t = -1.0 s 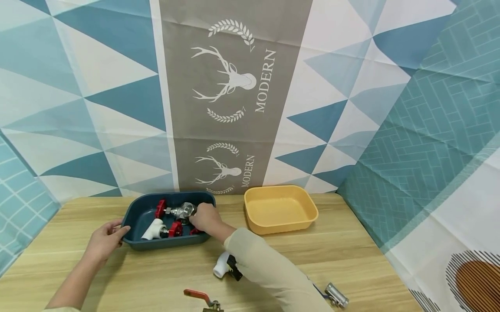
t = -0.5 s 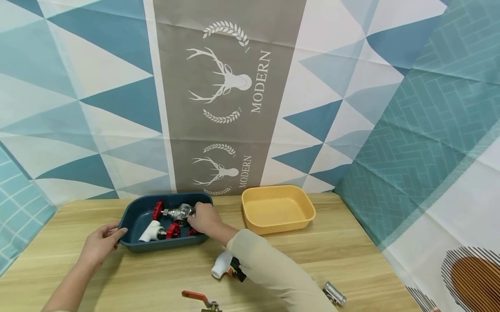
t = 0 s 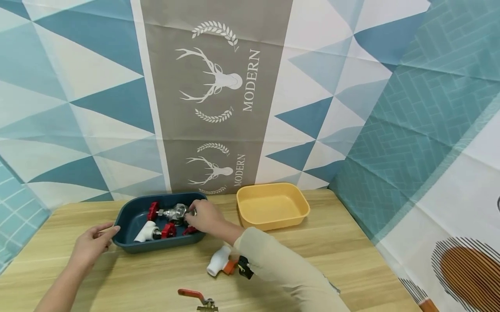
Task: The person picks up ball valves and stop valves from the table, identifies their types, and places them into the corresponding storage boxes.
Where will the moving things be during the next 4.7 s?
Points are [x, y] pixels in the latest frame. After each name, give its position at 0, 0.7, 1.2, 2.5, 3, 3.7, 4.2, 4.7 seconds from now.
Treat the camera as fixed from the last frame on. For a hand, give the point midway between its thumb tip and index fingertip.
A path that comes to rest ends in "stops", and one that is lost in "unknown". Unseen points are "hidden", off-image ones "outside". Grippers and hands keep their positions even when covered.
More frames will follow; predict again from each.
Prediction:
left hand: [106, 227] [110, 228] [130, 231] [182, 260] [194, 273] [199, 290] [201, 302] [205, 305]
right hand: [181, 215] [203, 207] [234, 195] [295, 193] [299, 195] [298, 197] stops

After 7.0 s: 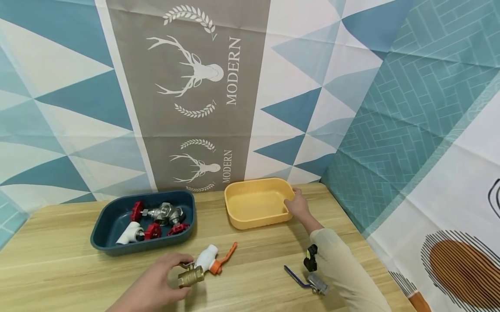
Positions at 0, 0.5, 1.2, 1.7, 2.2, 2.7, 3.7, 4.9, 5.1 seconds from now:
brass ball valve with red lever: [190, 276] [192, 265] [194, 253] [195, 249] [200, 243] [202, 240] [207, 237] [216, 213] [216, 209]
left hand: [189, 279] [191, 267] [191, 256] [192, 252] [197, 246] [200, 243] [204, 239] [213, 214] [213, 211]

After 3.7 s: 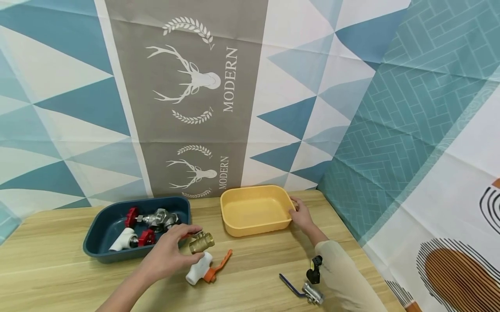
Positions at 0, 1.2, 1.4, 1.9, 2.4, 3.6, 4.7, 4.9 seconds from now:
brass ball valve with red lever: [201, 243] [211, 218] [211, 215] [217, 208] [220, 204] [232, 199] [242, 197] [242, 197]
left hand: [199, 244] [208, 220] [208, 217] [213, 211] [215, 205] [229, 202] [237, 199] [238, 198]

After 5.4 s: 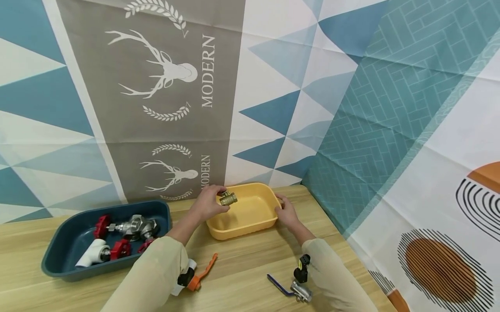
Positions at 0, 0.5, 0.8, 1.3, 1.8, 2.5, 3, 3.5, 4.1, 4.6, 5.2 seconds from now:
brass ball valve with red lever: [227, 198] [231, 199] [232, 199] [232, 199] [233, 203] [233, 204] [234, 204] [235, 204] [236, 207] stops
left hand: [222, 200] [226, 201] [227, 201] [228, 201] [228, 205] [227, 208] [230, 208] [231, 209] [230, 211] stops

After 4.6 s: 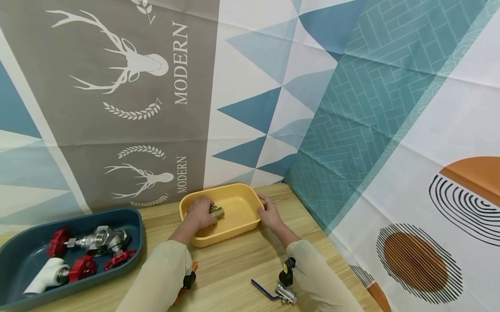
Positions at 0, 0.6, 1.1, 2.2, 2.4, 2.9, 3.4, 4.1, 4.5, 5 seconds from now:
left hand: [209, 216] [208, 217] [207, 218] [210, 208] [208, 207] [205, 210] [200, 216] [187, 232] [182, 241] [173, 257]

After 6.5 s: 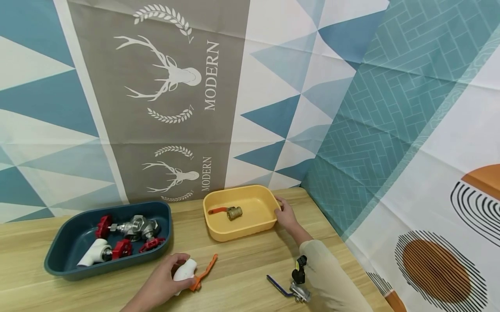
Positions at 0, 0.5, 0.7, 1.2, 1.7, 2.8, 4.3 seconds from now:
white plastic ball valve with orange lever: [187, 274] [189, 273] [189, 273] [190, 273] [191, 274] [189, 261] [196, 253]
left hand: [188, 272] [190, 275] [191, 275] [190, 278] [191, 279] [190, 263] [197, 254]

